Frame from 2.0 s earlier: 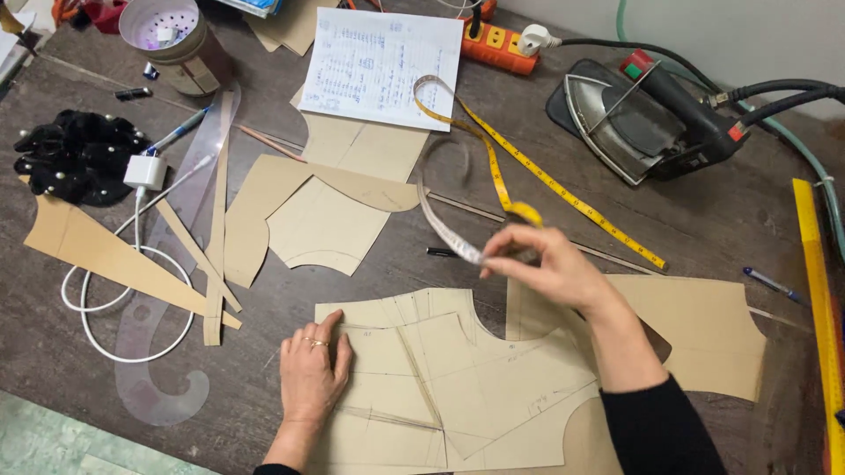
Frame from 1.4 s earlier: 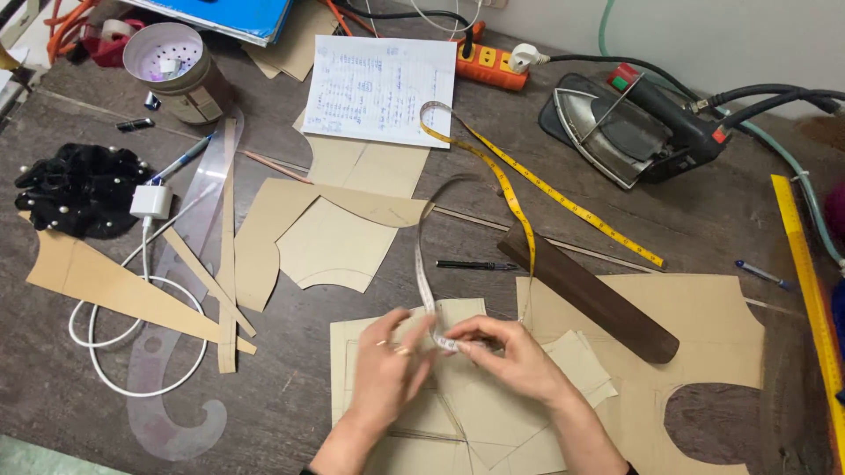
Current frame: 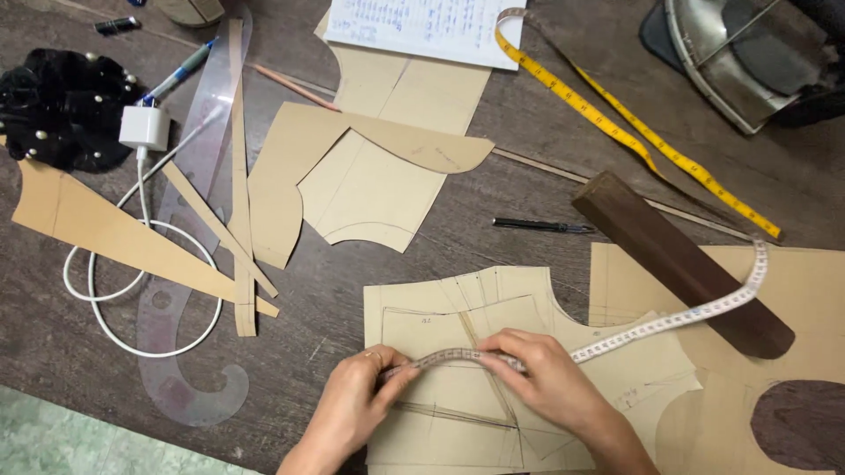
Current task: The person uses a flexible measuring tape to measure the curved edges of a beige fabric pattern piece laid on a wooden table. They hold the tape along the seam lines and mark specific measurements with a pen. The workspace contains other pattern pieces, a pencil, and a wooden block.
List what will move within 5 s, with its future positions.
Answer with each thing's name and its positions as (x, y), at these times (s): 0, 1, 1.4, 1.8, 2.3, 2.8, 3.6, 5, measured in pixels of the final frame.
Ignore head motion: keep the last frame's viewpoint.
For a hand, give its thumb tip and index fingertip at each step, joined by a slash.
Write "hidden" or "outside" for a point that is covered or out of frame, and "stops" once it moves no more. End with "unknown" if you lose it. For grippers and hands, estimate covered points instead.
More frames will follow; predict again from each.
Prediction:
yellow and white measuring tape: (758, 257) (756, 242) (760, 239) (753, 227) (725, 217) (697, 200) (670, 212) (682, 197)
beige bodice pattern piece with darts: (508, 402) (505, 390) (506, 368) (501, 355) (509, 385) stops
left hand: (417, 371)/(406, 380) (402, 343)/(385, 319) (387, 313)/(378, 315) (382, 289)/(368, 277) (369, 297)/(386, 273) (358, 282)/(374, 268) (352, 278)/(372, 262) (364, 277)/(374, 262)
right hand: (481, 362)/(475, 353) (540, 258)/(531, 260) (571, 249)/(556, 238) (518, 256)/(507, 236) (429, 285)/(415, 271) (409, 270)/(400, 266) (408, 269)/(400, 267) (416, 265)/(412, 263)

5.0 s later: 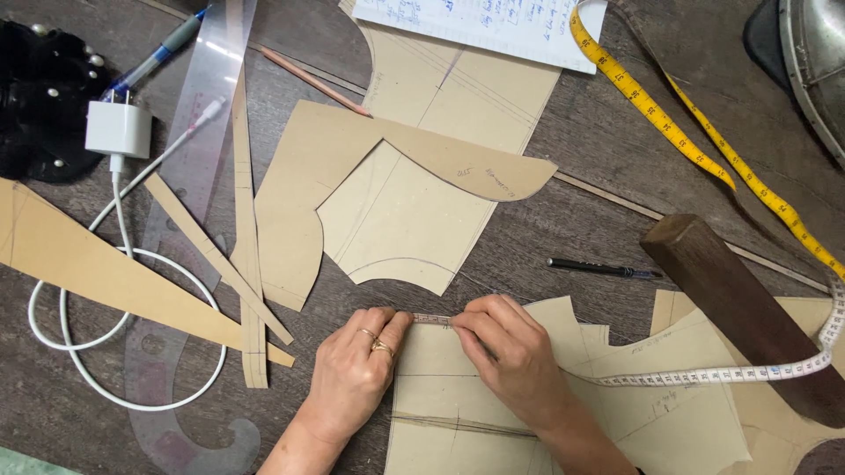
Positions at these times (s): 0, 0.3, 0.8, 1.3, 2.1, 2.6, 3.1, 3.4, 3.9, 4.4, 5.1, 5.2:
yellow and white measuring tape: (836, 303) (840, 299) (840, 293) (842, 294) (843, 289) (842, 288) (838, 284) stops
left hand: (393, 329)/(405, 312) (395, 330)/(404, 309) (394, 327)/(406, 308) (394, 335)/(405, 310) (444, 328)/(446, 310) (443, 325)/(445, 309) (446, 324)/(445, 308) (446, 325)/(446, 308) (467, 327)/(459, 312) (472, 324)/(468, 316) stops
right hand: (458, 324)/(455, 323) (460, 320)/(458, 320) (461, 318)/(459, 319) (459, 319)/(457, 316) (462, 320)/(458, 313) (489, 319)/(488, 321) (491, 317)/(491, 321) (489, 316)/(490, 320) (490, 315)/(486, 317) (496, 327)/(497, 313) (515, 318)/(512, 316) (515, 318)/(510, 316)

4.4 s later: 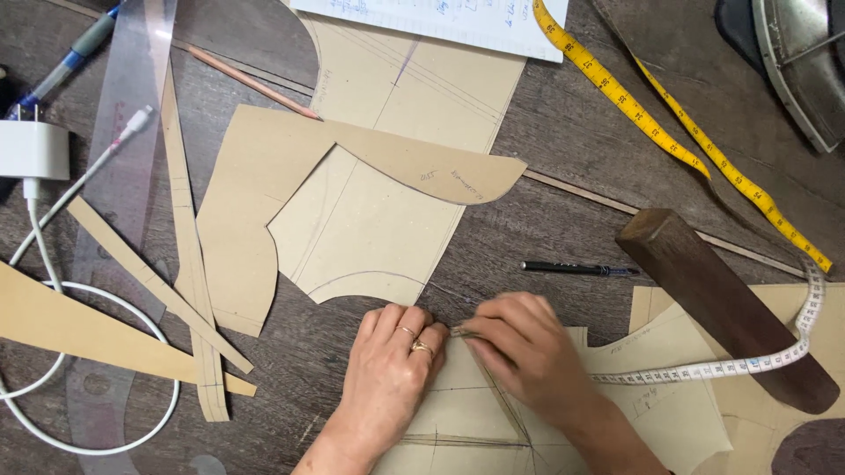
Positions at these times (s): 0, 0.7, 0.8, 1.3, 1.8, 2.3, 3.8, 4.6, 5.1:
left hand: (443, 336)/(439, 327) (445, 337)/(439, 326) (445, 336)/(439, 325) (444, 337)/(439, 327) (467, 333)/(463, 325) (472, 325)/(464, 326) (496, 316)/(488, 316) (497, 312)/(492, 313) (499, 317)/(493, 310)
right hand: (467, 340)/(467, 325) (487, 329)/(484, 327) (486, 329)/(482, 327) (487, 328)/(481, 325) (483, 326)/(483, 325) (512, 320)/(510, 317) (518, 316)/(513, 307) (561, 300)/(555, 303) (560, 302)/(555, 302)

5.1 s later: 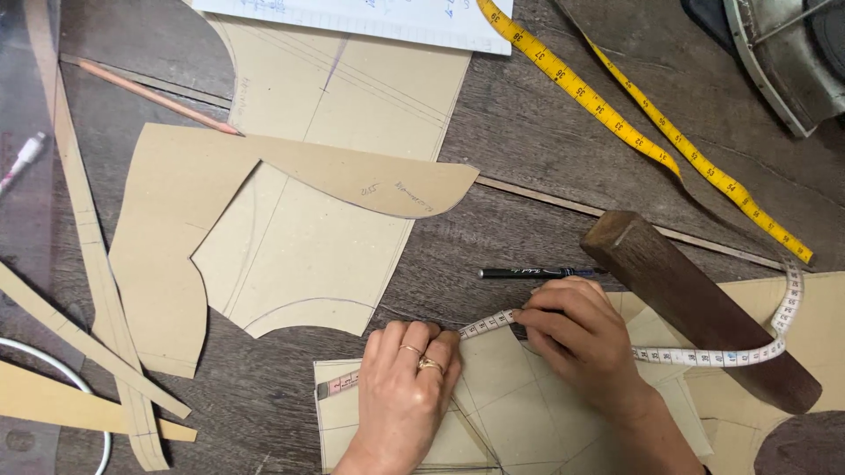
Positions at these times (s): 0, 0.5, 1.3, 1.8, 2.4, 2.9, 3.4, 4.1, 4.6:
yellow and white measuring tape: (792, 281) (795, 281) outside outside (844, 358) outside outside outside outside
beige bodice pattern piece with darts: (508, 446) (508, 446) (508, 446) outside outside outside outside outside outside
plain beige bodice pattern piece: (322, 371) (322, 371) (322, 371) (590, 456) outside stops
left hand: (460, 339)/(452, 331) (459, 338)/(452, 331) (467, 362)/(457, 366) outside/(504, 463) outside (347, 440)/(331, 406) outside outside outside/(369, 447)
right hand: (525, 318)/(519, 319) (522, 316)/(518, 317) outside unknown

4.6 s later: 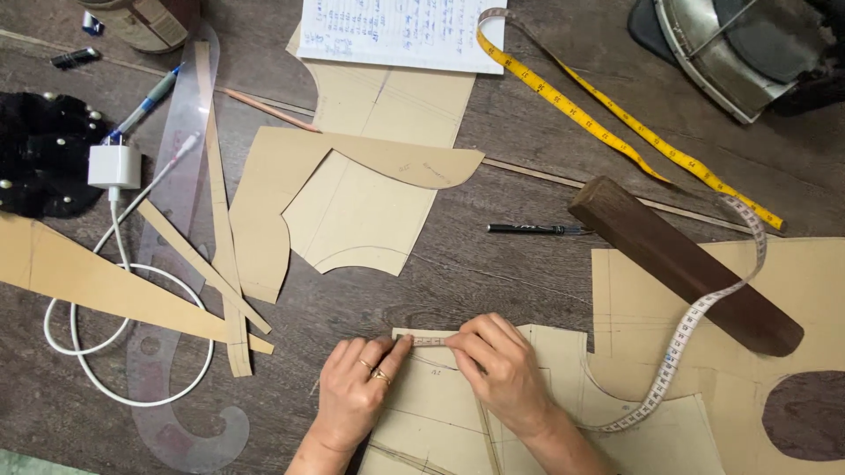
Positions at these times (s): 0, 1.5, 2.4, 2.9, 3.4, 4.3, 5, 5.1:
yellow and white measuring tape: (759, 237) (658, 302) (651, 303) (647, 303) (648, 302) (651, 297) (689, 213) (700, 216)

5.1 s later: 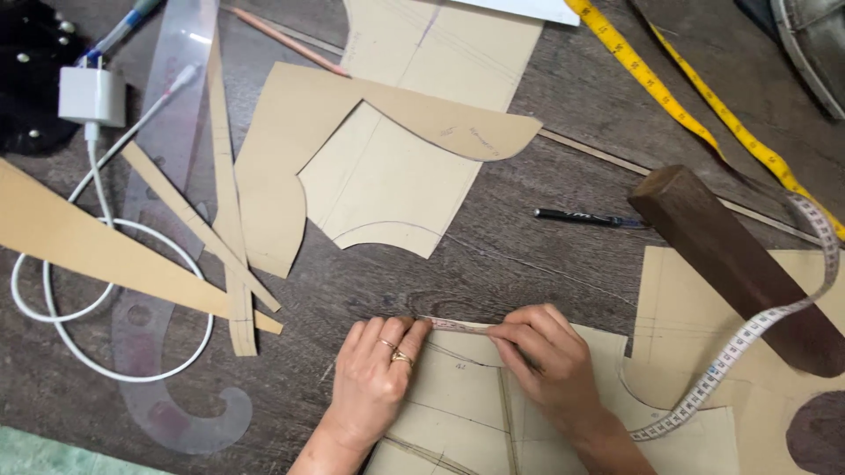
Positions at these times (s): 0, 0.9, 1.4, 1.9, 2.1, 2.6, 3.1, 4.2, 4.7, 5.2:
yellow and white measuring tape: (825, 237) outside outside outside outside stops
left hand: (417, 337)/(425, 317) (424, 335)/(430, 309) (422, 334)/(431, 309) (421, 332)/(430, 309) (421, 333)/(431, 309) (422, 333)/(431, 309) (486, 330)/(487, 315) (492, 325)/(487, 316) stops
right hand: (494, 334)/(493, 334) (505, 322)/(507, 325) (505, 322)/(507, 322) (505, 320)/(508, 321) (505, 320)/(507, 320) (506, 319)/(507, 319) (506, 319)/(507, 317) (531, 324)/(535, 325) (553, 331)/(561, 322) (539, 331)/(541, 323)

